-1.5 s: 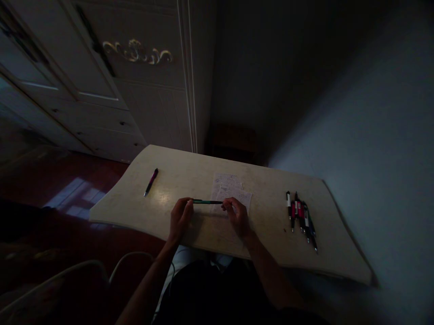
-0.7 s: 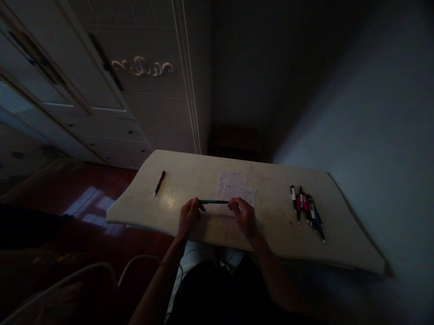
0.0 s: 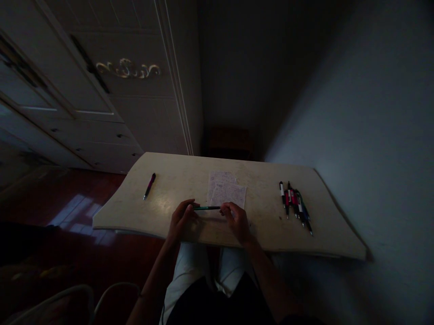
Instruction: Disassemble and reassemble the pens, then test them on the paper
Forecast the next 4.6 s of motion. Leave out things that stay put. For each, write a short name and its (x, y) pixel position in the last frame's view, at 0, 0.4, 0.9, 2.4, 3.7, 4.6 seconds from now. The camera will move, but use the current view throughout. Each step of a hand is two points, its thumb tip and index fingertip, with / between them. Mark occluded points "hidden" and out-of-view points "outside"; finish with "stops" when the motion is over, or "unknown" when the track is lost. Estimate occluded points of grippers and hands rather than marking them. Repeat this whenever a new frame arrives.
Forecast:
left hand: (191, 206)/(194, 201) (193, 209)/(194, 213) (191, 214)/(188, 200) (196, 207)/(193, 201) (197, 212)/(194, 205) (196, 209)/(196, 207)
right hand: (223, 207)/(221, 211) (224, 217)/(221, 218) (222, 211)/(220, 211) (224, 208)/(220, 209) (221, 211)/(222, 218) (225, 211)/(226, 217)

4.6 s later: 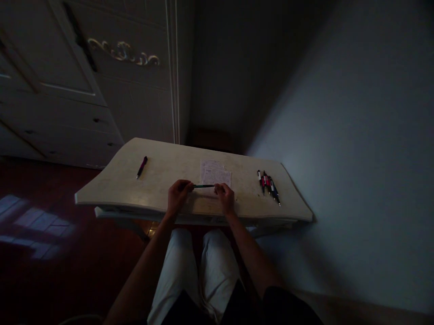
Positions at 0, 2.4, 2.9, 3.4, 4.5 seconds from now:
green pen: (203, 186) (203, 190) (205, 178) (195, 166) (199, 168)
left hand: (193, 184)/(191, 184) (193, 188)/(191, 191) (197, 176)/(192, 177) (188, 167)/(183, 168) (191, 167)/(186, 165)

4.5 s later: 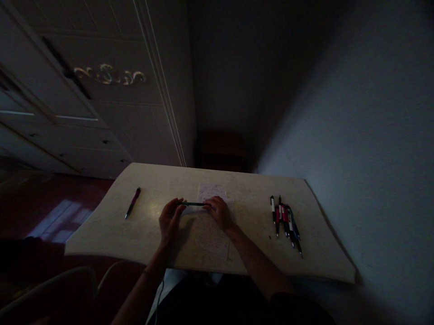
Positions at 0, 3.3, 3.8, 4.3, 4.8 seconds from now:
green pen: (193, 204) (280, 223) stops
purple pen: (133, 202) (133, 202) (133, 202) (134, 204) (154, 206)
right hand: (203, 206)/(201, 204) (243, 229)/(239, 226) (222, 238)/(225, 225) stops

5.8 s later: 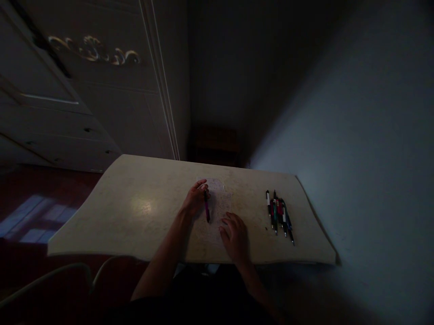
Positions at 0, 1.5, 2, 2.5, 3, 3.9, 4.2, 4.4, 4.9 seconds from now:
purple pen: (207, 206) (219, 194) (223, 198) (222, 203) (223, 199) (224, 201) stops
left hand: (206, 188)/(204, 182) (208, 193)/(213, 186) (211, 193)/(213, 190) (211, 192)/(207, 204) (208, 188)/(209, 187) (209, 191)/(214, 187) (214, 195)/(212, 195) (214, 195)/(207, 201) (217, 201)/(217, 195)
right hand: (223, 227)/(221, 221) (220, 197)/(226, 192) (232, 201)/(229, 207) (226, 208)/(228, 206) (236, 203)/(230, 212) (238, 205)/(233, 215) (230, 210)/(232, 210) (230, 211)/(233, 210) (233, 211)/(232, 214)

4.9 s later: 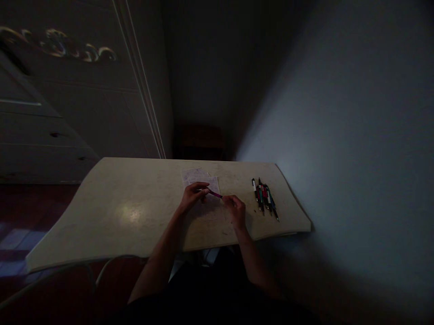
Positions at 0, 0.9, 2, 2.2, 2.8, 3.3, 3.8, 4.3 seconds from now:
purple pen: (215, 193) (216, 193) (209, 198) (205, 202) (205, 202) (201, 200) (194, 198) (178, 202)
left hand: (209, 190)/(208, 186) (210, 193)/(209, 188) (199, 189)/(195, 198) (194, 191)/(190, 204) (200, 193)/(198, 192) (195, 190)/(191, 187) (188, 189)/(184, 188) (177, 204)/(174, 204)
right hand: (224, 198)/(224, 201) (226, 199)/(225, 200) (219, 203)/(218, 204) (216, 205)/(216, 205) (216, 205)/(217, 207) (217, 207)/(217, 208) stops

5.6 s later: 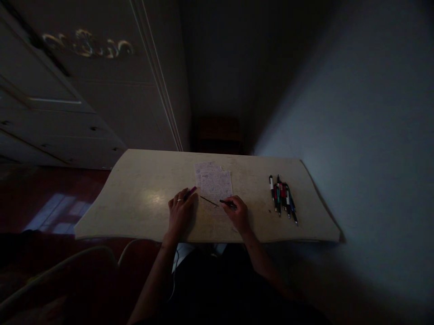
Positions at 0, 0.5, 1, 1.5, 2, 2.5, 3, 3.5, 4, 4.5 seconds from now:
purple pen: (191, 191) (189, 191) (189, 191) (190, 190) (190, 190) (189, 190) (190, 189) (190, 190) (190, 189) (204, 168)
black pen grip section: (227, 203) (232, 208) (243, 204) (248, 203) (243, 200) (243, 198) (244, 199) (230, 194) (214, 175) (214, 172)
thin ink refill: (209, 200) (207, 202) (207, 204) (205, 197) (202, 194) (201, 193) (201, 192) (204, 195) (204, 195) (204, 192)
left hand: (191, 204)/(196, 195) (192, 204)/(198, 197) (194, 204)/(198, 201) (191, 201)/(195, 201) (191, 199)/(193, 198) (189, 199)/(192, 197) (191, 199)/(193, 197) (192, 200)/(194, 200) (191, 200)/(192, 196) (212, 172)/(211, 165)
right hand: (224, 204)/(225, 203) (230, 208)/(227, 201) (240, 205)/(237, 202) (243, 202)/(242, 200) (239, 199)/(240, 195) (240, 199)/(241, 194) (246, 196)/(247, 190) (232, 192)/(232, 183) (213, 177)/(212, 169) (218, 167)/(215, 170)

